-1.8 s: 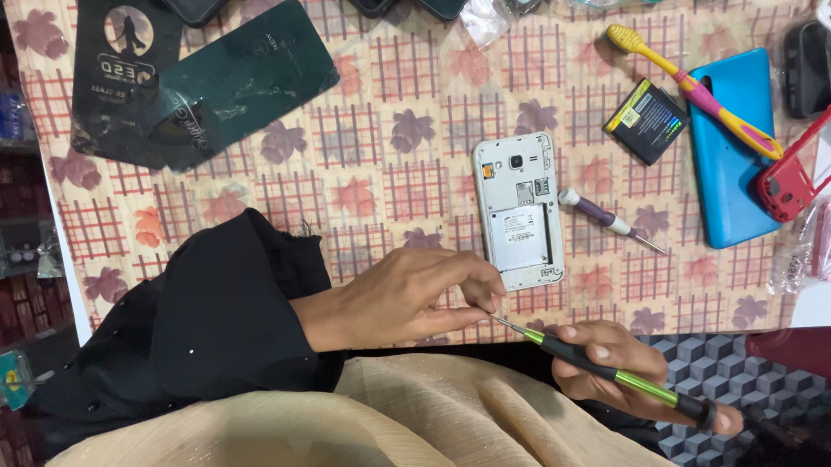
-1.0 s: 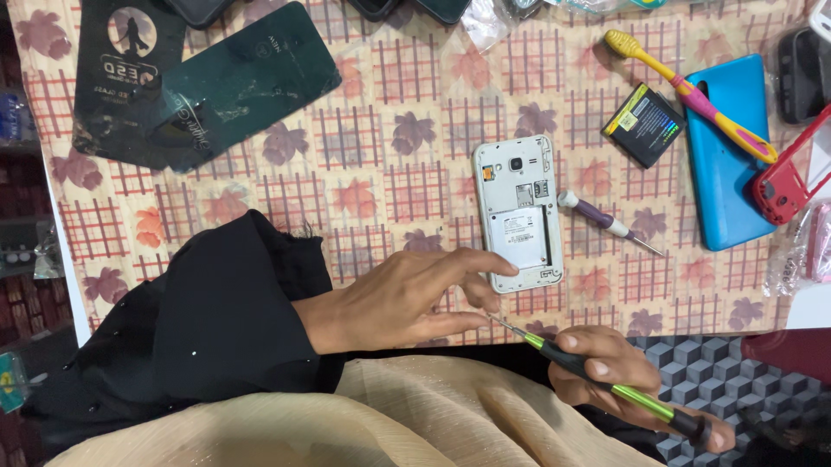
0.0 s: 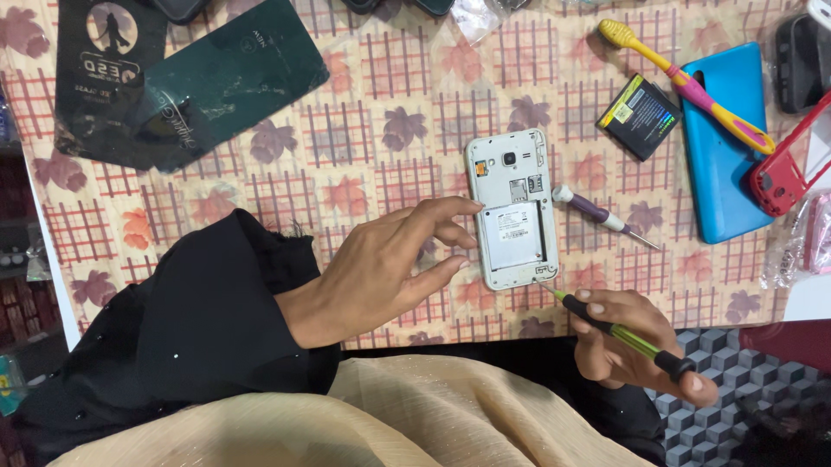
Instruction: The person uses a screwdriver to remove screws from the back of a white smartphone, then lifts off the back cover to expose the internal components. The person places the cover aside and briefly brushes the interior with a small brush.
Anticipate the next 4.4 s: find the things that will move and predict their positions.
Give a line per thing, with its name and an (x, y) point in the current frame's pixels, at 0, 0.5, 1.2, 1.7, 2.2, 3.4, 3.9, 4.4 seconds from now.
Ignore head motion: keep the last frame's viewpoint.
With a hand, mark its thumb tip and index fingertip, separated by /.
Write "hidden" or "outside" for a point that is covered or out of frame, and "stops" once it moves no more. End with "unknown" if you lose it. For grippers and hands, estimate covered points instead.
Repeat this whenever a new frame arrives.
green and black screwdriver: (619, 333) (616, 335) (589, 340) (600, 325) (597, 320) (625, 309) (585, 320) (621, 338)
left hand: (458, 266)/(470, 204) (449, 256)/(457, 196) (447, 253)/(460, 189) (447, 251)/(460, 187) (448, 249)/(461, 188) (416, 235)/(419, 230) (459, 288)/(462, 271) (387, 139)/(457, 78)
right hand: (581, 329)/(683, 375) (584, 332)/(674, 363) (593, 361)/(623, 355) (576, 317)/(639, 338) (606, 339)/(644, 338) (609, 297)/(695, 328) (561, 305)/(626, 340) (558, 301)/(664, 360)

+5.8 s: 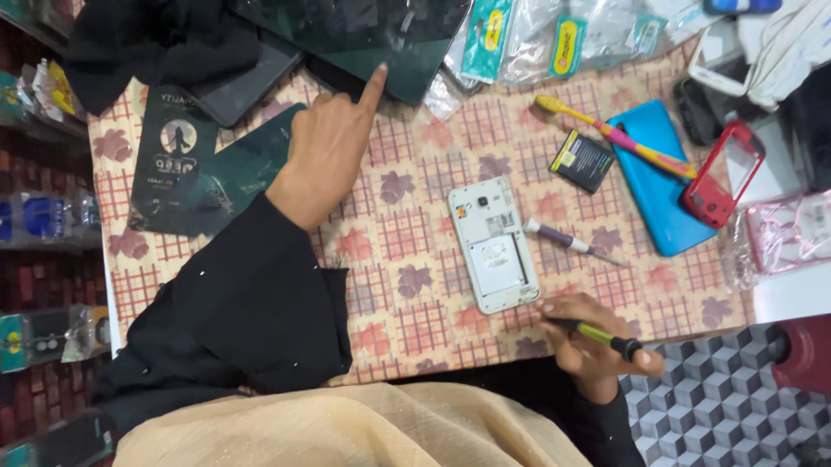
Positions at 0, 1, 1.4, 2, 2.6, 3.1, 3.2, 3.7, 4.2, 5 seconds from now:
green and black screwdriver: (591, 332) (594, 318) (592, 321) (581, 319) (616, 313) (613, 330) (610, 334) (607, 334) (622, 332) (613, 326)
left hand: (345, 134)/(380, 55) (339, 117)/(377, 42) (336, 123)/(357, 48) (402, 143)/(411, 83) (495, 275)/(509, 228) (502, 288)/(516, 238) (501, 290)/(516, 240) (498, 293)/(521, 234) (503, 280)/(512, 201) (497, 265)/(506, 205)
right hand: (538, 317)/(591, 304) (564, 311)/(644, 325) (550, 321)/(641, 334) (540, 306)/(621, 321) (576, 297)/(681, 330) (571, 316)/(698, 359) (568, 320)/(697, 364) (568, 324)/(685, 367) (589, 315)/(630, 310) (580, 315)/(668, 346)

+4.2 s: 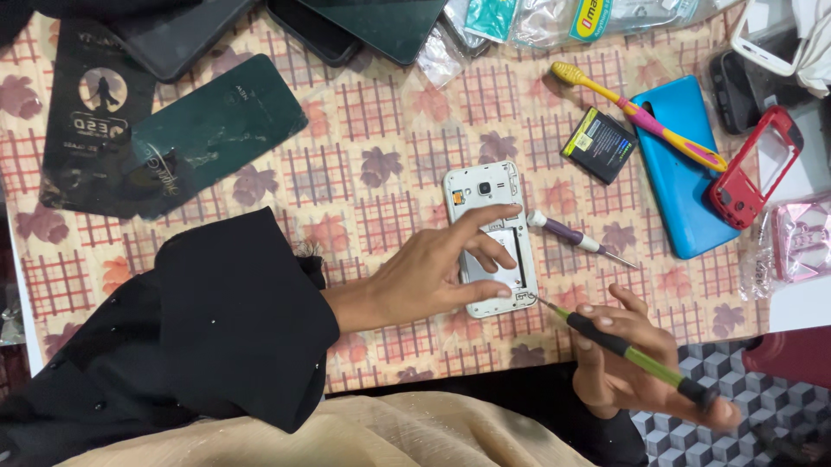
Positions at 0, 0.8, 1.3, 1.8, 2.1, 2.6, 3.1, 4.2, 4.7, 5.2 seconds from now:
green and black screwdriver: (627, 350) (619, 345) (612, 332) (601, 332) (607, 336) (610, 319) (609, 305) (577, 241) (571, 250) (572, 250)
left hand: (505, 294)/(520, 205) (498, 275)/(512, 207) (498, 274)/(511, 206) (500, 273)/(514, 206) (499, 274)/(513, 206) (482, 237)/(486, 162) (467, 244)/(471, 159) (460, 241)/(473, 166) stops
right hand: (591, 327)/(639, 329) (581, 327)/(683, 376) (578, 325)/(683, 360) (564, 333)/(644, 341) (564, 316)/(652, 350) (578, 308)/(652, 311) (569, 306)/(653, 319) (540, 253)/(619, 225) (560, 261)/(612, 242) (555, 266)/(623, 250)

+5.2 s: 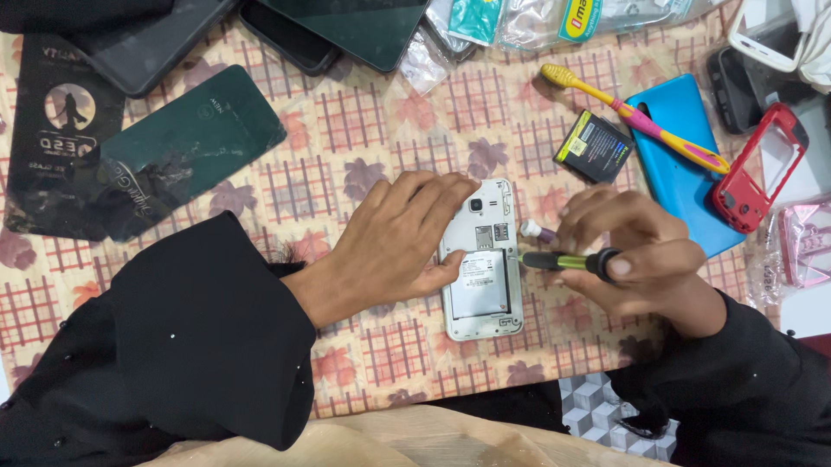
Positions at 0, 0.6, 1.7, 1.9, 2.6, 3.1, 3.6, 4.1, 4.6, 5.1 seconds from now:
green and black screwdriver: (567, 262) (571, 265) (573, 274) (570, 274) (573, 272) (579, 271) (581, 278) (566, 270) stops
left hand: (455, 256)/(467, 181) (457, 256)/(467, 181) (455, 256)/(466, 183) (457, 257)/(467, 184) (455, 257)/(465, 182) (456, 258)/(467, 180) (464, 284)/(466, 177) (463, 269)/(480, 219) (460, 267)/(471, 226) (460, 266)/(471, 227)
right hand: (552, 278)/(617, 261) (552, 287)/(625, 262) (564, 290)/(611, 272) (547, 312)/(619, 274) (554, 295)/(619, 270) (572, 282)/(617, 270) (558, 297)/(613, 286) (555, 316)/(599, 263) (552, 315)/(593, 289) (546, 286)/(577, 271)

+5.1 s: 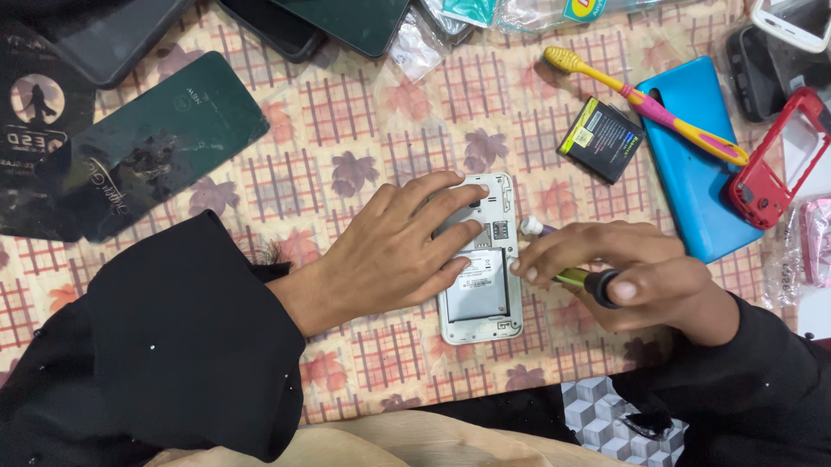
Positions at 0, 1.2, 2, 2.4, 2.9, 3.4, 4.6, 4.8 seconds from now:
green and black screwdriver: (570, 276) (664, 233) (720, 211) (725, 200) (717, 204) (701, 217) stops
purple and white screwdriver: (558, 237) (558, 237) (566, 264) (561, 259) stops
left hand: (460, 265)/(471, 224) (496, 257)/(491, 253) (517, 261)/(508, 254) (528, 255)/(531, 237) (530, 252)/(543, 237) (542, 272)/(557, 259) (535, 264)/(560, 247) (529, 263)/(562, 248)
right hand: (548, 286)/(580, 272) (606, 251)/(608, 221) (651, 211)/outside (657, 204)/outside (646, 202)/outside (642, 212)/outside (629, 210)/outside (627, 207)/outside

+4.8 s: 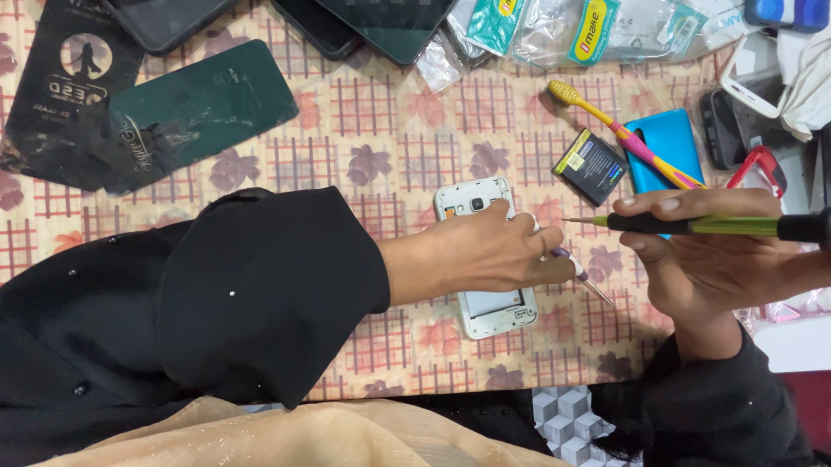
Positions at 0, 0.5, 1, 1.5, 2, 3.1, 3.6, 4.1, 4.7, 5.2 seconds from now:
green and black screwdriver: (701, 224) (703, 221) (615, 233) (564, 204) (529, 226) (517, 243) (530, 237) (527, 235) (522, 248) (522, 245)
left hand: (531, 266)/(564, 254) (534, 244)/(557, 228) (378, 197)/(412, 171) (419, 253)/(439, 230) (462, 358)/(476, 327) (462, 380)/(457, 373) (469, 351)/(476, 349) (455, 316)/(472, 340) (455, 314)/(473, 335) (462, 346)/(471, 310)
right hand: (632, 219)/outside (635, 217)/outside (564, 242)/(680, 213) (516, 219)/(618, 171) (500, 245)/(563, 200) (497, 260)/(551, 229) (506, 251)/(567, 221) (495, 268)/(557, 218) (494, 250)/(552, 221) (495, 255)/(548, 217)

